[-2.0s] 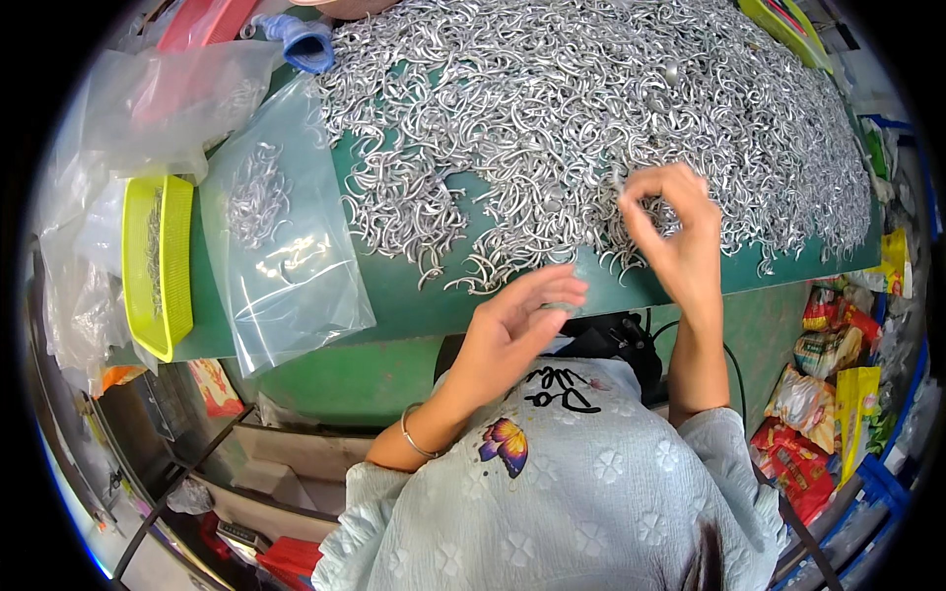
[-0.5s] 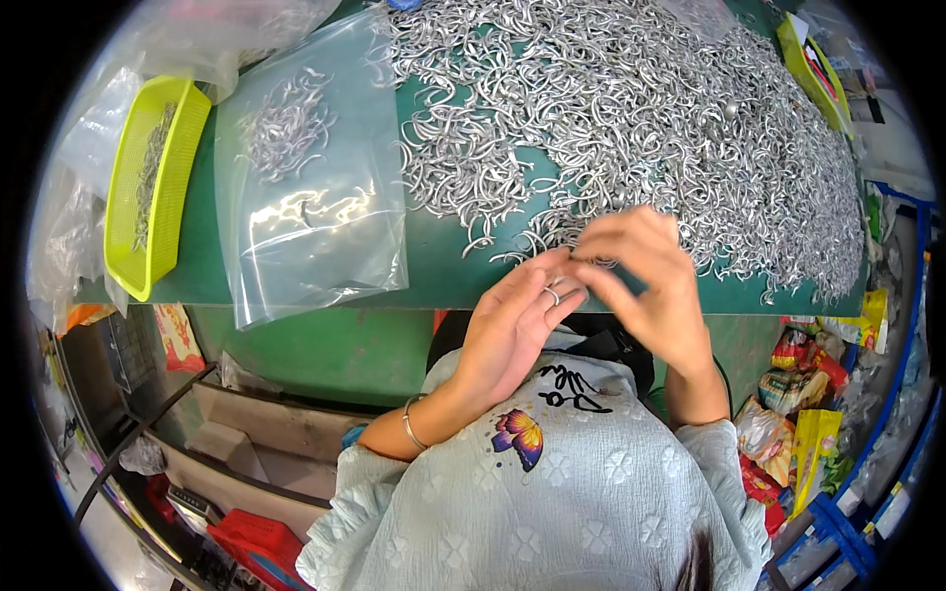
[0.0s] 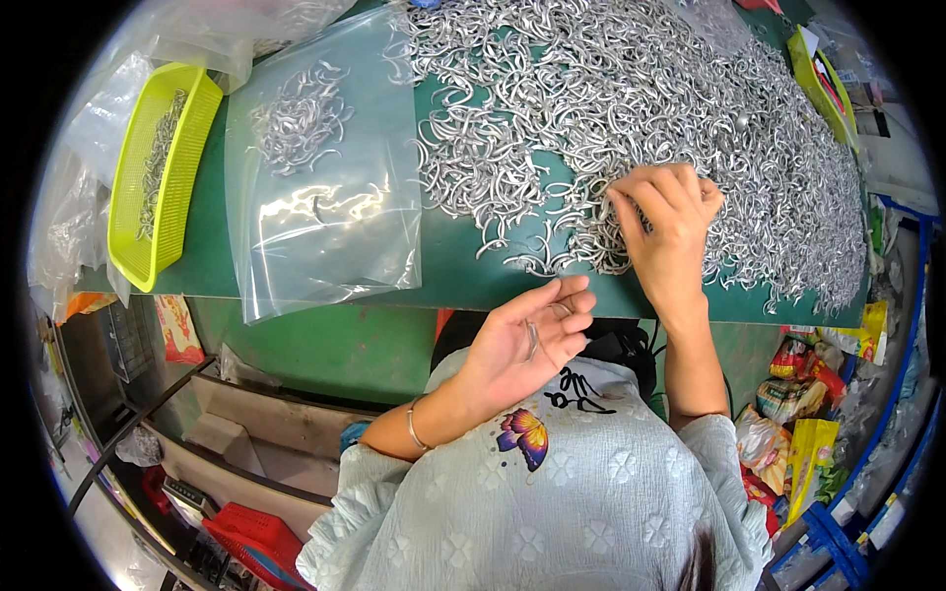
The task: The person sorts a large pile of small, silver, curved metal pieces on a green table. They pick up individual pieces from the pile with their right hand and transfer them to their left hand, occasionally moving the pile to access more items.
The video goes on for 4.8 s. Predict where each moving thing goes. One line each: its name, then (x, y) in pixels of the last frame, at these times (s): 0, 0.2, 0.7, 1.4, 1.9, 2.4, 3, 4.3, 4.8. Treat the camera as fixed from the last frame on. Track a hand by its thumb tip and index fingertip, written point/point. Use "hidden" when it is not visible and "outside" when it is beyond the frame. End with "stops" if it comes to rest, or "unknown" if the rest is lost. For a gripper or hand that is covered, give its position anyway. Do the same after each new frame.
handful of curved silver metal pieces: (544, 325) (539, 308) (535, 308) (524, 284) (529, 289) (526, 308) (531, 298) (531, 297) (531, 307)
left hand: (548, 277)/(583, 276) (536, 257)/(575, 246) (536, 267)/(567, 241) (508, 248)/(543, 227) (534, 257)/(555, 222) (533, 261)/(565, 248) (541, 257)/(567, 226) (525, 250)/(562, 241) (531, 257)/(566, 246)
right hand: (612, 197)/(620, 196) (589, 241)/(596, 232) (593, 186)/(594, 178) (568, 238)/(565, 225) (576, 171)/(580, 166) (560, 162)/(561, 157) (605, 194)/(607, 191) (573, 228)/(580, 217) (597, 192)/(614, 188)

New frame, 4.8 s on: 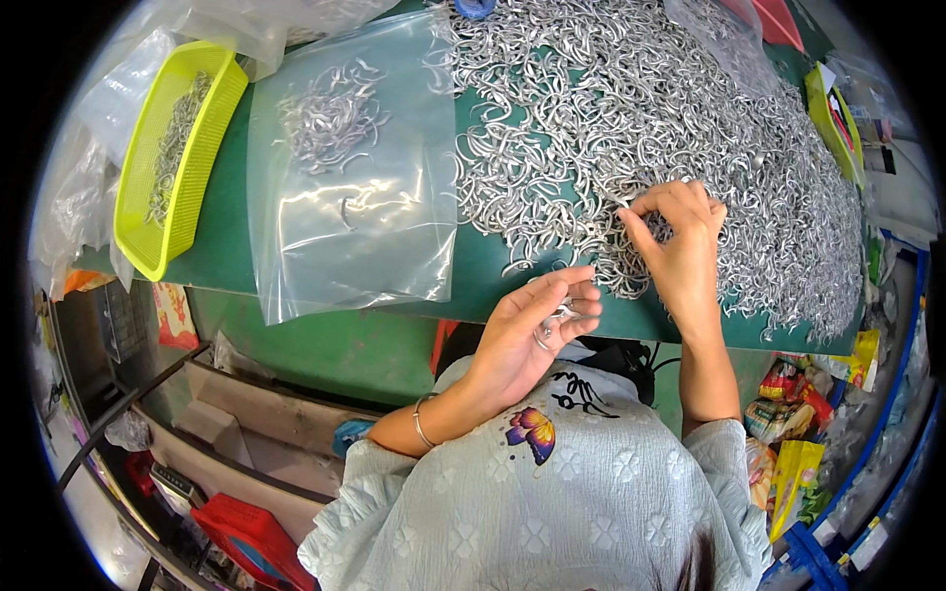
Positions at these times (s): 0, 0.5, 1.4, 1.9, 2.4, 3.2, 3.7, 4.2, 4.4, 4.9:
handful of curved silver metal pieces: (551, 325) (550, 330) (554, 331) (549, 332) (572, 315) (583, 298) (572, 305) (571, 321) (565, 324) (589, 335)
left hand: (556, 278)/(589, 269) (551, 282)/(583, 282) (557, 284)/(582, 312) (542, 279)/(568, 306) (571, 266)/(602, 277) (585, 251)/(616, 255) (570, 255)/(599, 290) (575, 274)/(586, 311) (573, 278)/(598, 300) (596, 311)/(618, 308)
right hand: (621, 220)/(637, 218) (565, 217)/(578, 211) (599, 252)/(606, 241) (615, 247)/(621, 242) (636, 208)/(637, 197) (637, 242)/(644, 232) (650, 201)/(656, 196) (218, 142)/(201, 111) (486, 235)/(447, 181) (646, 295)/(656, 266)

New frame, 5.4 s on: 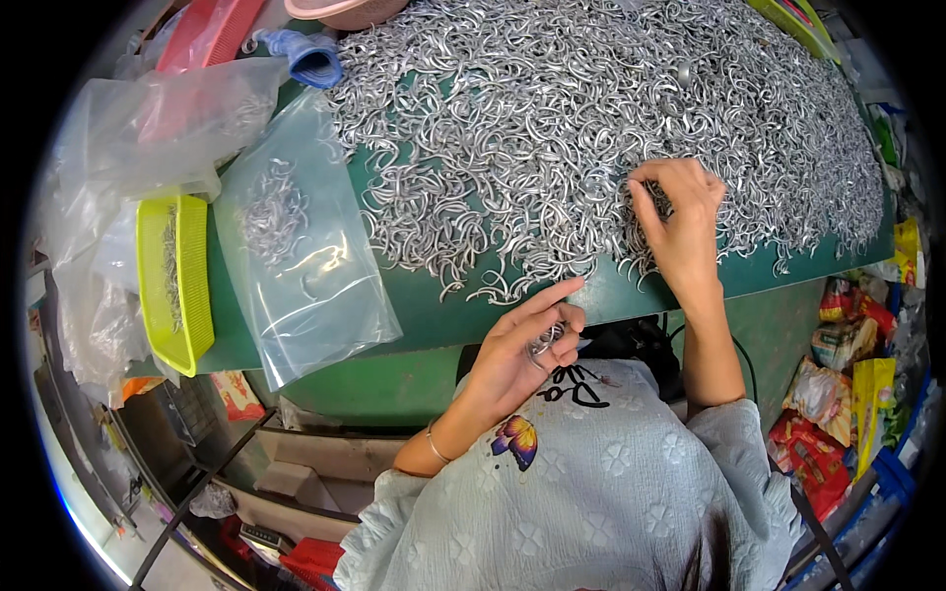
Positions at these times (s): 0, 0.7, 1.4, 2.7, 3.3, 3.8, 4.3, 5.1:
handful of curved silver metal pieces: (547, 338) (500, 326) (575, 305) (584, 301) (594, 292) (598, 295) (596, 301) (594, 326)
left hand: (554, 313)/(581, 284) (499, 299)/(522, 258) (571, 267)/(601, 254) (581, 258)/(609, 282) (602, 263)/(627, 254) (600, 263)/(631, 256) (597, 266)/(624, 258) (610, 290)/(631, 293)
right hand: (634, 186)/(637, 180) (663, 246)/(672, 239) (627, 280)/(633, 263) (687, 207)/(697, 193) (695, 167)/(701, 162) (686, 178)/(684, 164) (704, 211)/(716, 206) (657, 241)/(663, 231)

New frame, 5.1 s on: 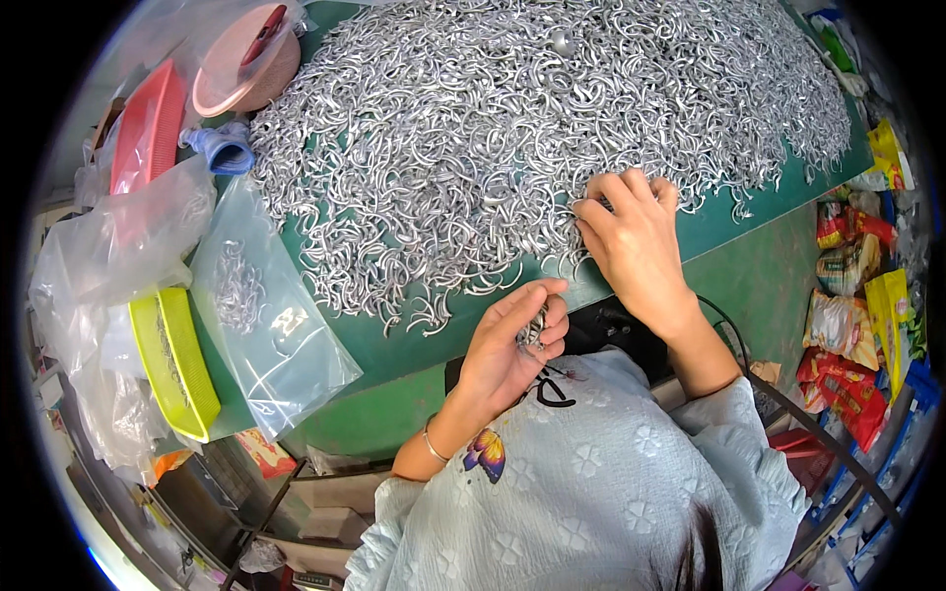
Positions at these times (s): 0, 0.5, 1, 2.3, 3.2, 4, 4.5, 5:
handful of curved silver metal pieces: (532, 328) (531, 318) (518, 332) (524, 320) hidden (503, 372) (480, 378) (429, 352)
left hand: (539, 289)/(566, 285) (522, 276)/(553, 270) (516, 289)/(539, 308) (557, 298)/(569, 290) (272, 338)/(284, 326) (508, 325)/(519, 362) (480, 340)/(507, 354) (413, 321)/(436, 283)
right hand: (587, 224)/(587, 213) (585, 261)/(590, 252) (639, 206)/(642, 194) (604, 256)/(609, 255) (638, 245)/(644, 239) (526, 255)/(516, 230) (504, 216)/(498, 203) (490, 244)/(471, 221)

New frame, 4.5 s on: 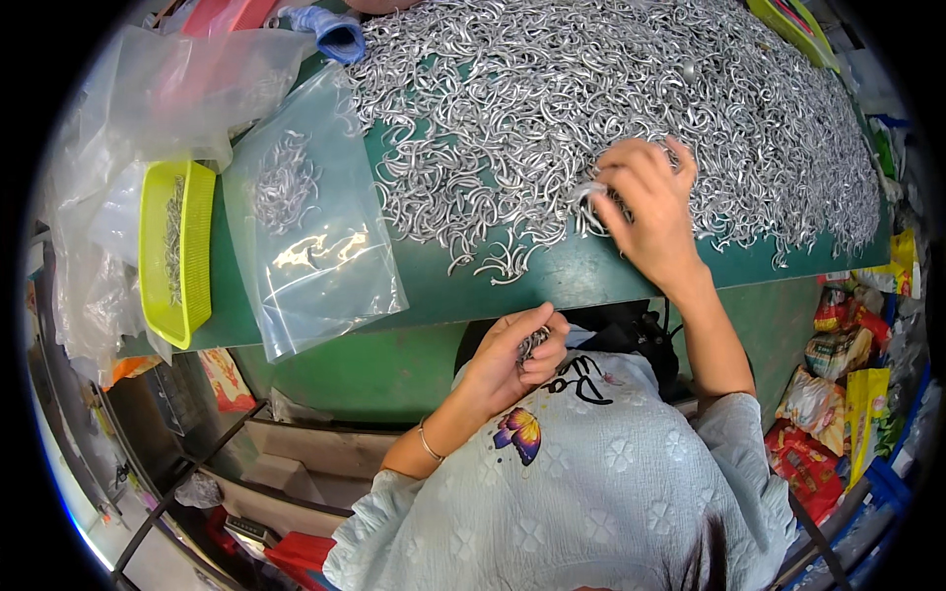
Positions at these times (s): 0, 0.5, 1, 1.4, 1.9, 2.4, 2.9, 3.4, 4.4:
handful of curved silver metal pieces: (532, 343) (486, 304) (501, 313) (494, 313) (484, 310) (485, 306) (486, 300) (466, 296) (467, 272)
left hand: (543, 304)/(566, 325) (485, 265)/(511, 238) (499, 270)/(529, 253) (495, 273)/(527, 261) (488, 274)/(517, 258) (486, 269)/(517, 254) (489, 262)/(520, 246) (467, 257)/(497, 241) (452, 231)/(476, 212)
right hand: (600, 195)/(604, 180) (575, 217)/(571, 188) (538, 190)/(532, 157) (542, 233)/(530, 206) (511, 220)/(500, 198) (508, 217)/(470, 166) (428, 134)/(401, 90) (482, 172)/(476, 153) (437, 109)/(441, 101)

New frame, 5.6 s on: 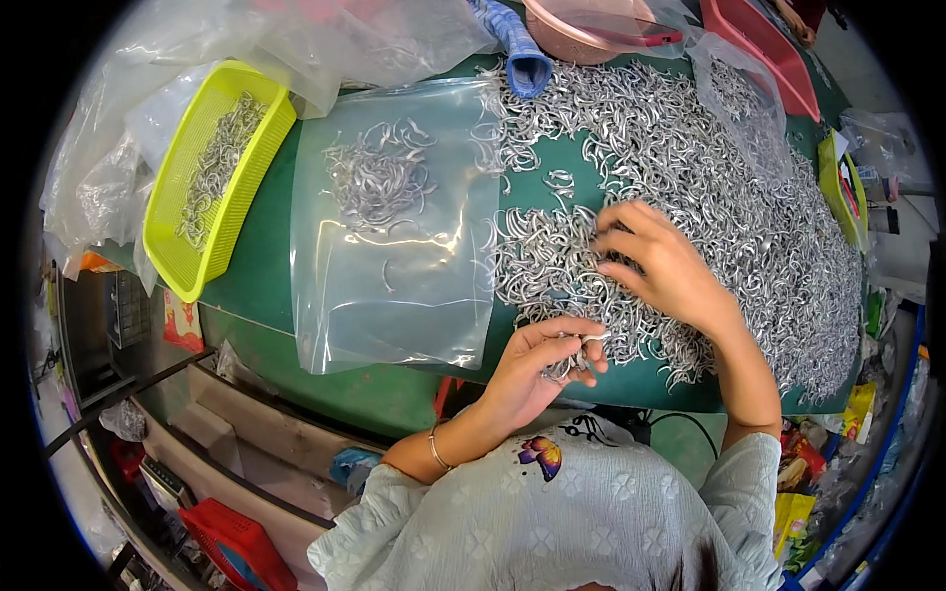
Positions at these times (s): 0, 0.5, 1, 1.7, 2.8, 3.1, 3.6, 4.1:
clear plastic bag with metal pieces: (392, 226) (392, 226) (392, 226) (392, 226) (392, 226) (378, 226) (308, 233) (366, 228)
handful of curved silver metal pieces: (568, 359) (563, 371) (560, 350) (563, 354) (376, 370) (348, 360) (255, 354) (339, 392)
left hand: (574, 340)/(599, 330) (569, 320)/(575, 360) (552, 302)/(584, 310) (570, 311)/(590, 327) (348, 331)/(347, 305) (314, 328)/(333, 309) (210, 339)/(223, 307) (289, 373)/(285, 344)
right hand: (604, 271)/(602, 248) (576, 192)/(579, 177) (595, 256)/(599, 246) (568, 204)/(565, 168) (520, 252)/(492, 215) (461, 261)/(446, 251) (352, 245)/(337, 236) (562, 214)/(566, 173)

